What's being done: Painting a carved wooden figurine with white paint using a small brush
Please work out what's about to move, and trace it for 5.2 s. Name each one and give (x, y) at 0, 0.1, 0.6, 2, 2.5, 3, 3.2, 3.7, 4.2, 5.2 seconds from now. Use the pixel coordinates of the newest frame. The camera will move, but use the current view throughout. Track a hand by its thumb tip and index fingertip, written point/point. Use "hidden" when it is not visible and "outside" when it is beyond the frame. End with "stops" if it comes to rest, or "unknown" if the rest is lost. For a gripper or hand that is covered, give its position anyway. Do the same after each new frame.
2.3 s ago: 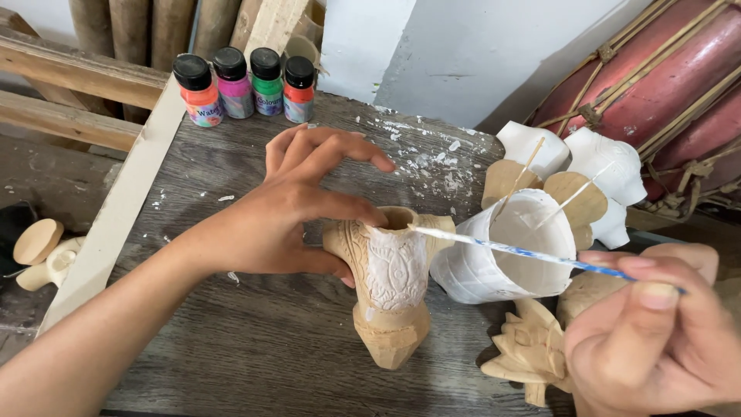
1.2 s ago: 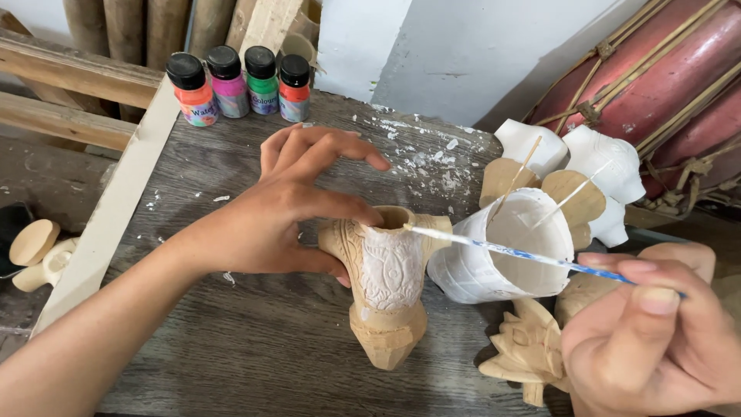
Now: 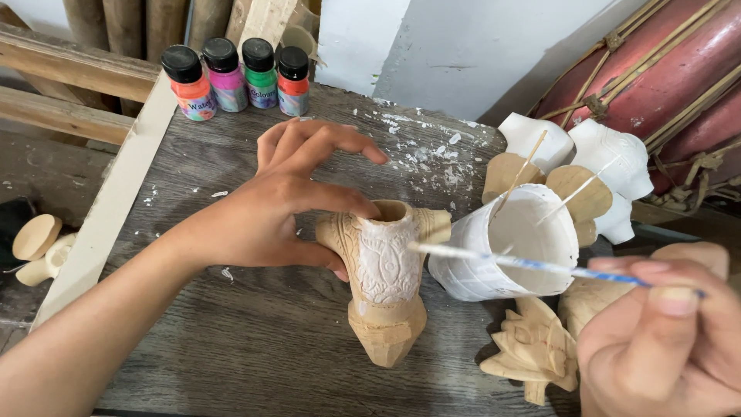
thin blue and white paintbrush: (553, 269) (564, 266) (511, 323) hidden hidden hidden (591, 237) (512, 247) (512, 245) (617, 217)
left hand: (350, 282)/(372, 229) (350, 283)/(370, 231) (342, 278)/(363, 229) (343, 278)/(360, 229) (343, 278)/(362, 227) (343, 278)/(362, 227) (345, 278)/(366, 224) (344, 279)/(363, 228) (341, 276)/(362, 229) (337, 271)/(360, 225)
right hand: (683, 286)/(641, 276) (694, 289)/(647, 281) (607, 385)/(607, 339) unknown

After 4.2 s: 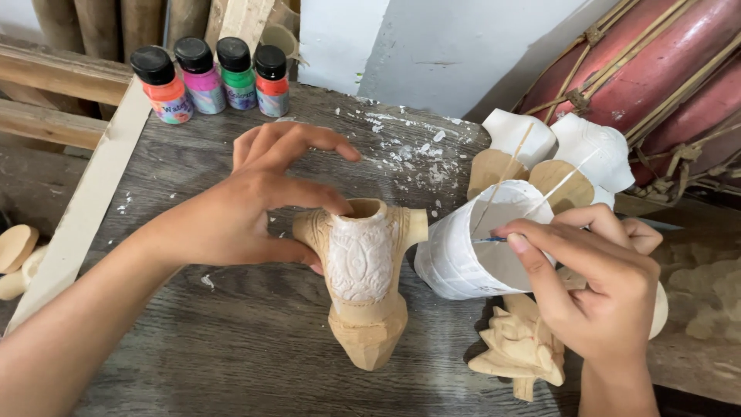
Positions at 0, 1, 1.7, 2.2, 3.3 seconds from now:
thin blue and white paintbrush: (496, 239) (598, 208) (580, 206) (481, 212) (447, 338)
right hand: (522, 229)/(507, 230) (706, 193)/(689, 188) (683, 182)/(668, 178) (568, 164)/(552, 156) outside/(522, 377)

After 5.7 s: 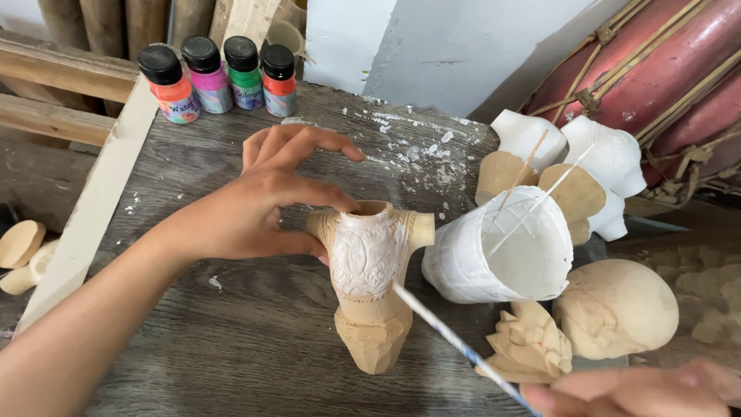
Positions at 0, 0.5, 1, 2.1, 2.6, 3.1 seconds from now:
thin blue and white paintbrush: (465, 351) (463, 350) (483, 337) (507, 290) (498, 284) (506, 302)
right hand: (560, 391)/(543, 401) outside/(566, 385) (592, 394)/(579, 382) (638, 339)/(606, 317) (596, 343)/(583, 335) (638, 350)/(608, 326)

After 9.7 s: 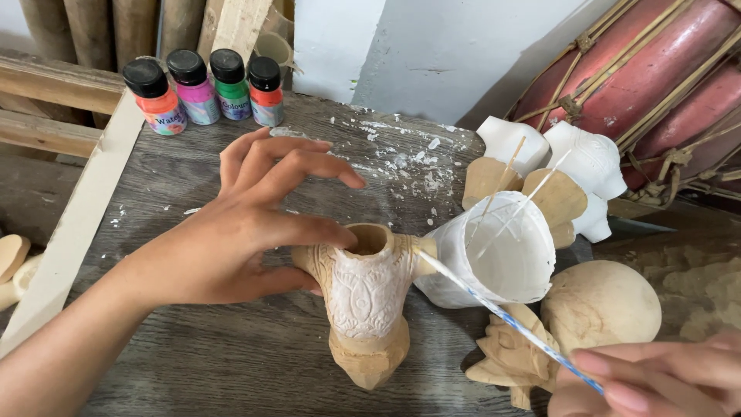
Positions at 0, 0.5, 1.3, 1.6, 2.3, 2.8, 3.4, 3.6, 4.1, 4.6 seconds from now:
carved wooden torso figurine: (366, 303) (363, 300) (357, 281) (359, 281) (361, 284) (363, 288) stops
thin blue and white paintbrush: (513, 322) (509, 301) (499, 254) (487, 253) (523, 251) (581, 221) (583, 211) (581, 211) (583, 208) (558, 214)
left hand: (330, 292)/(346, 256) (324, 294)/(340, 249) (318, 278)/(325, 230) (319, 279)/(327, 231) (317, 302)/(342, 234) (318, 289)/(344, 236) (320, 287)/(348, 239) (319, 290)/(348, 239) (324, 296)/(350, 244) (330, 299)/(350, 246)

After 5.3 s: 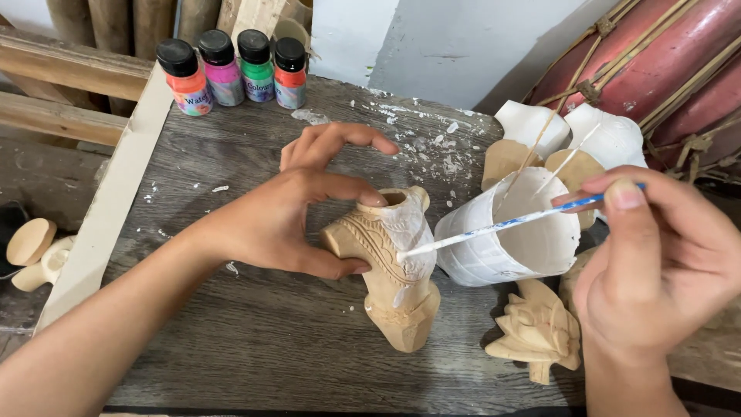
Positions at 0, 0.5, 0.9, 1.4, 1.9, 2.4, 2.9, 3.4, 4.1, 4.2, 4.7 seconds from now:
thin blue and white paintbrush: (521, 220) (542, 242) (535, 254) (555, 265) (552, 258) (542, 257) (545, 270) (541, 267) (534, 263) (539, 250) (544, 260)
right hand: (632, 188)/(608, 185) (658, 224)/(633, 222) (655, 240)/(623, 236) (681, 251)/(638, 248) (680, 257)/(629, 250) (670, 256)/(620, 252) (686, 281)/(631, 268) (674, 267)/(628, 258) (659, 256)/(625, 245) (659, 248)/(629, 237) (678, 255)/(630, 249)

